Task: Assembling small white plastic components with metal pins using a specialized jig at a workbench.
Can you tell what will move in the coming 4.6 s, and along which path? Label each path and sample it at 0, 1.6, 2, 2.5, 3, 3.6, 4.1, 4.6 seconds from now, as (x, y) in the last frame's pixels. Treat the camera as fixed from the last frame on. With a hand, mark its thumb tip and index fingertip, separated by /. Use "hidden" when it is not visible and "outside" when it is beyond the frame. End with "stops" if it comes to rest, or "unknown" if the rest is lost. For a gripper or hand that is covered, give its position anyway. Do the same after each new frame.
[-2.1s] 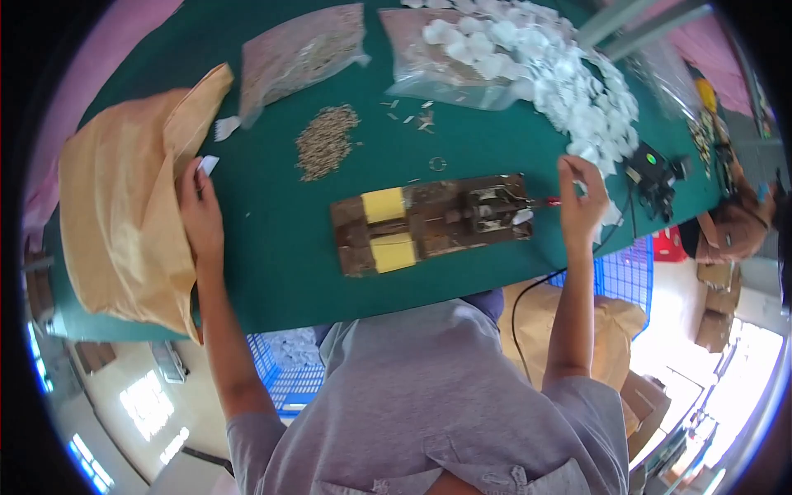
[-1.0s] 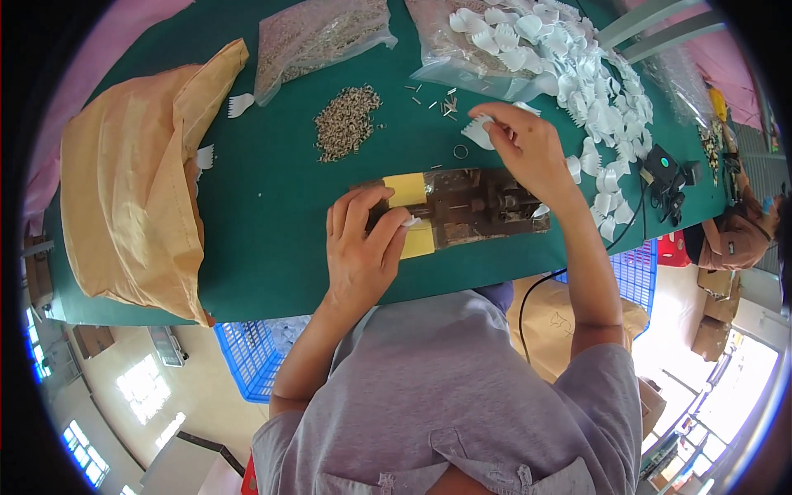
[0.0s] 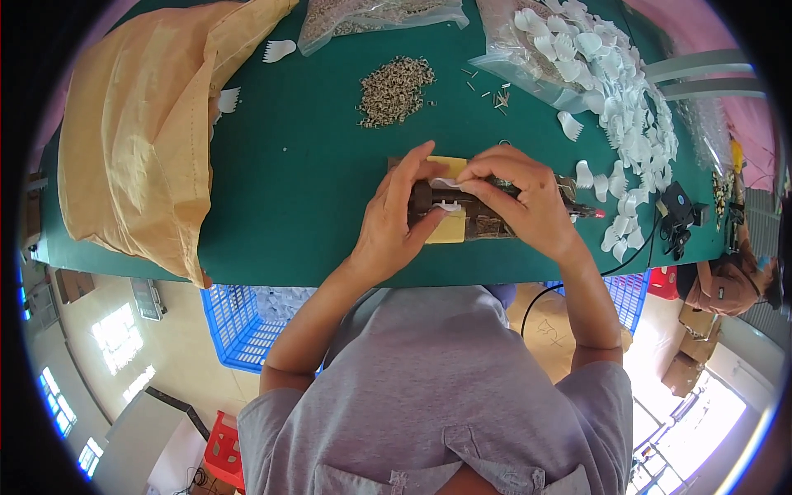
small metal pin: hidden hidden (516, 117) (465, 198) (467, 199) (467, 199) (467, 199) hidden
small metal spring: hidden hidden hidden hidden hidden (432, 109) (444, 112) (458, 191)
left hand: (441, 216)/(430, 149) (439, 214)/(428, 148) (440, 214)/(429, 149) (439, 214)/(448, 194) stops
right hand: (470, 186)/(467, 178) (514, 133)/(516, 131) (506, 124)/(510, 121) (478, 202)/(481, 199) (507, 149)/(506, 135) (438, 109)/(438, 102) (451, 112)/(450, 107) (469, 192)/(468, 186)

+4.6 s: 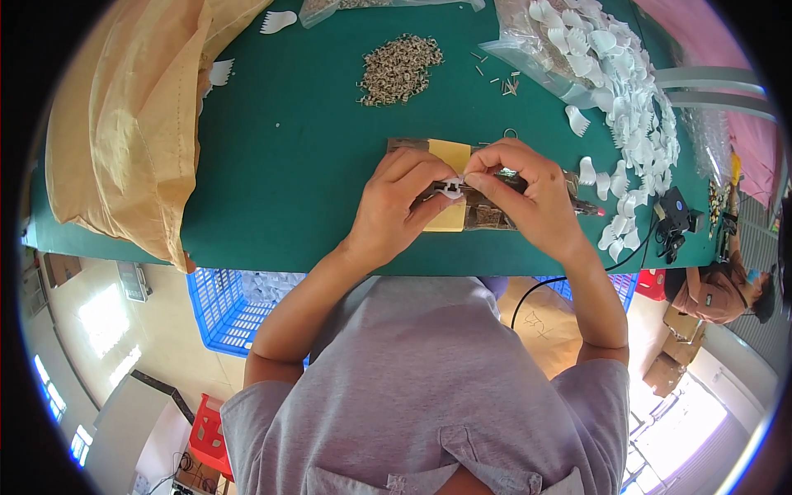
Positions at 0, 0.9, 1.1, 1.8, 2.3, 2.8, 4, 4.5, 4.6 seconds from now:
red-handled jig lever: (599, 212) (599, 212) (599, 212) (599, 212) (599, 212) (599, 212) (620, 214) (616, 216) (606, 211)
left hand: (445, 197)/(448, 180) (441, 198)/(443, 176) (440, 198)/(443, 175) (446, 199)/(444, 178) (444, 194)/(442, 174) (449, 194)/(444, 176) (450, 206)/(438, 185) (272, 66)/(267, 34) (269, 39)/(268, 19)
right hand: (473, 180)/(472, 174) (466, 184)/(467, 176) (465, 187)/(466, 178) (463, 187)/(464, 179) (461, 187)/(465, 179) (455, 187)/(460, 171) (652, 198)/(638, 196) (636, 194)/(625, 190) (625, 192)/(615, 186)

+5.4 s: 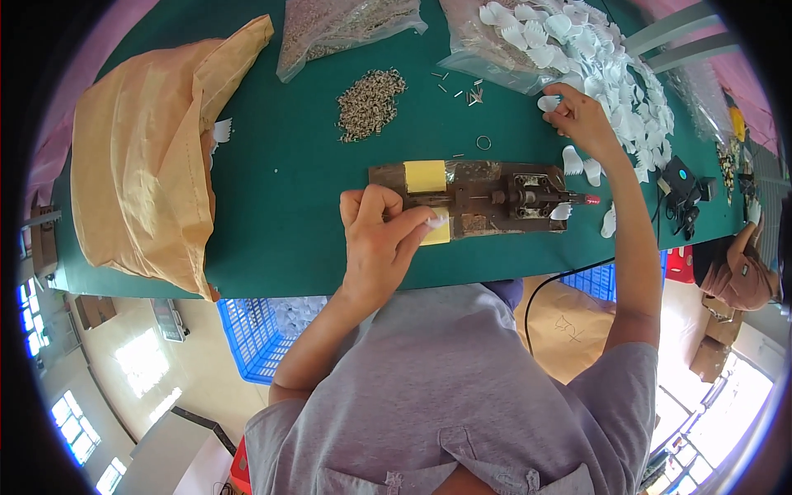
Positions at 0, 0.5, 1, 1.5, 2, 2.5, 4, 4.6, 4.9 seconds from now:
white plastic clip half: (436, 220) (431, 208) stops
white plastic clip half: (549, 103) (590, 144) (588, 143) (484, 140) (419, 192) (418, 195) (424, 195) stops
small metal pin: hidden hidden hidden hidden hidden hidden (462, 95) (441, 195) (442, 196)
left hand: (423, 230)/(428, 219) (413, 216)/(423, 203) (423, 212)/(423, 205) (421, 208)/(403, 160) (426, 213)/(408, 157) (426, 212)/(409, 154) (424, 210)/(413, 162) stops
right hand: (546, 118)/(548, 98) (585, 155)/(583, 125) (589, 159)/(593, 131) (508, 143)/(501, 134) (444, 189)/(436, 178) (438, 198)/(439, 192) (472, 91)/(475, 88) (454, 194)/(459, 185) (457, 197)/(461, 187)

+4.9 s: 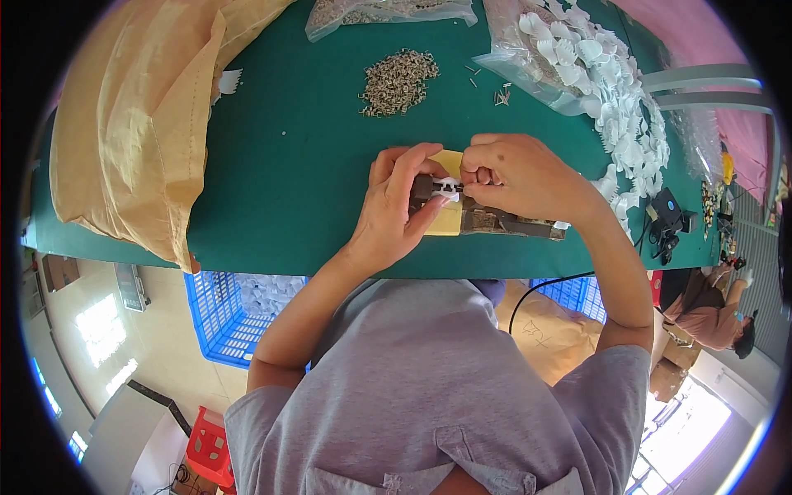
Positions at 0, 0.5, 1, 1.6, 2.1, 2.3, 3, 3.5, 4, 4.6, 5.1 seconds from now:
white plastic clip half: (448, 182) (448, 181) (447, 184) (448, 184) (448, 185) (447, 183) (446, 184) (441, 183) (442, 183) (449, 184) (453, 160)
small metal spring: hidden hidden hidden (454, 94) (460, 117) (463, 130) (455, 134) (448, 184) (448, 186) hidden hidden
right hand: (473, 190)/(478, 181) (482, 136)/(487, 135) (450, 85)/(453, 81) (459, 93)/(457, 86) (467, 116)/(463, 118) (469, 128)/(470, 127) (464, 137)/(463, 132) (456, 184)/(460, 180) (459, 184)/(461, 180) (465, 190)/(467, 180) (478, 164)/(478, 156)

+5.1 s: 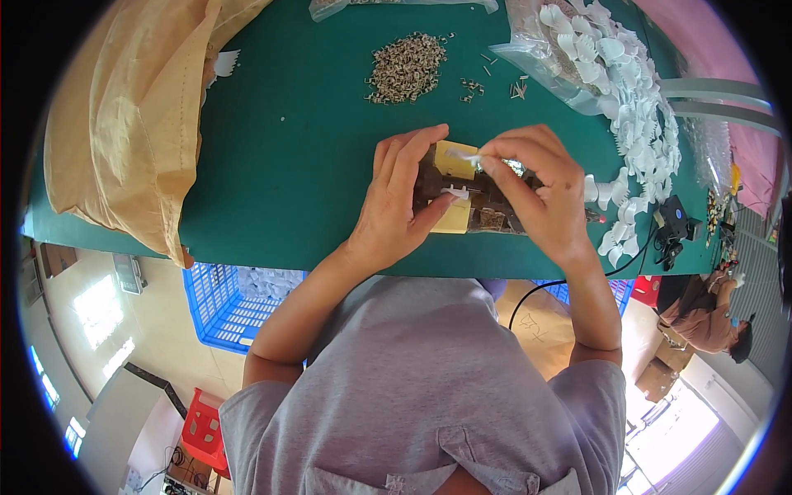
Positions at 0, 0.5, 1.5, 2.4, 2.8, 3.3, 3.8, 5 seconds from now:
white plastic clip half: (464, 156) (450, 179) (454, 186) (457, 184) (457, 182) (450, 182) (450, 183) (447, 176)
small metal spring: hidden hidden hidden (465, 130) (468, 133) (457, 183) (454, 185) hidden
left hand: (443, 196)/(443, 129) (442, 196)/(447, 130) (433, 204)/(448, 175) stops
right hand: (491, 162)/(492, 153) (469, 182)/(467, 175) (460, 164)/(449, 157) (479, 135)/(474, 128) (476, 136)/(475, 131) (469, 184)/(473, 181) (464, 192)/(471, 188) (606, 192)/(601, 200)

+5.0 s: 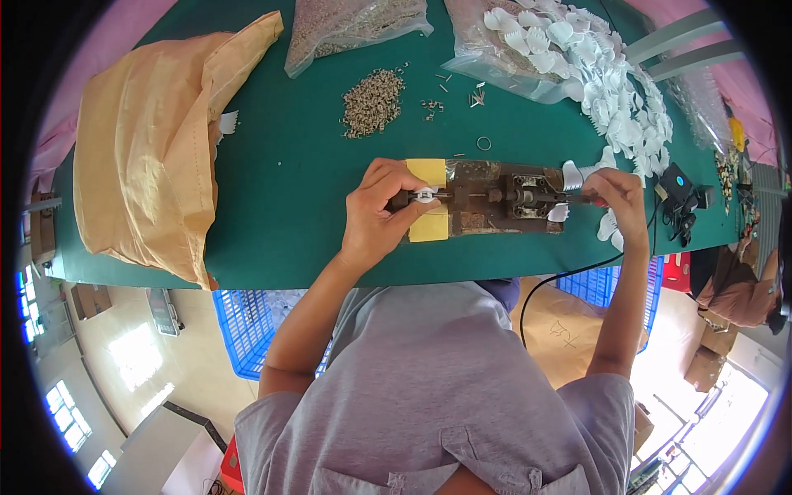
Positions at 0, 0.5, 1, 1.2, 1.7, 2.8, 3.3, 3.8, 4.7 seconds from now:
red-handled jig lever: (596, 198) (607, 194) (616, 200) (614, 196) (607, 201) (587, 202) (587, 202) (587, 202) hidden
white plastic clip half: (424, 199) (424, 199) (325, 295) hidden hidden hidden hidden hidden hidden
white plastic clip half: (426, 191) (424, 190) (319, 283) hidden hidden hidden hidden hidden hidden
white plastic clip half: (228, 123) (228, 123) (228, 123) (228, 123) (237, 121) (435, 231) (433, 210) (426, 204) (422, 204)
white plastic clip half: (558, 213) (558, 213) (558, 213) (558, 213) (558, 213) (554, 213) (586, 212) (422, 192) (426, 193)
left hand: (429, 203)/(423, 190) (429, 203)/(423, 190) (324, 296)/(322, 269) (273, 205)/(262, 180) (243, 126)/(243, 124) (412, 232)/(421, 225) (415, 214)/(423, 202) (416, 209)/(407, 153) (423, 211)/(416, 156)
right hand: (592, 176)/(590, 186) (628, 157)/(589, 171) (647, 174)/(637, 186) (644, 169)/(635, 181) (627, 174)/(613, 178) (562, 221)/(571, 215) (594, 217)/(595, 200) (437, 198)/(424, 184) (455, 113)/(456, 108)

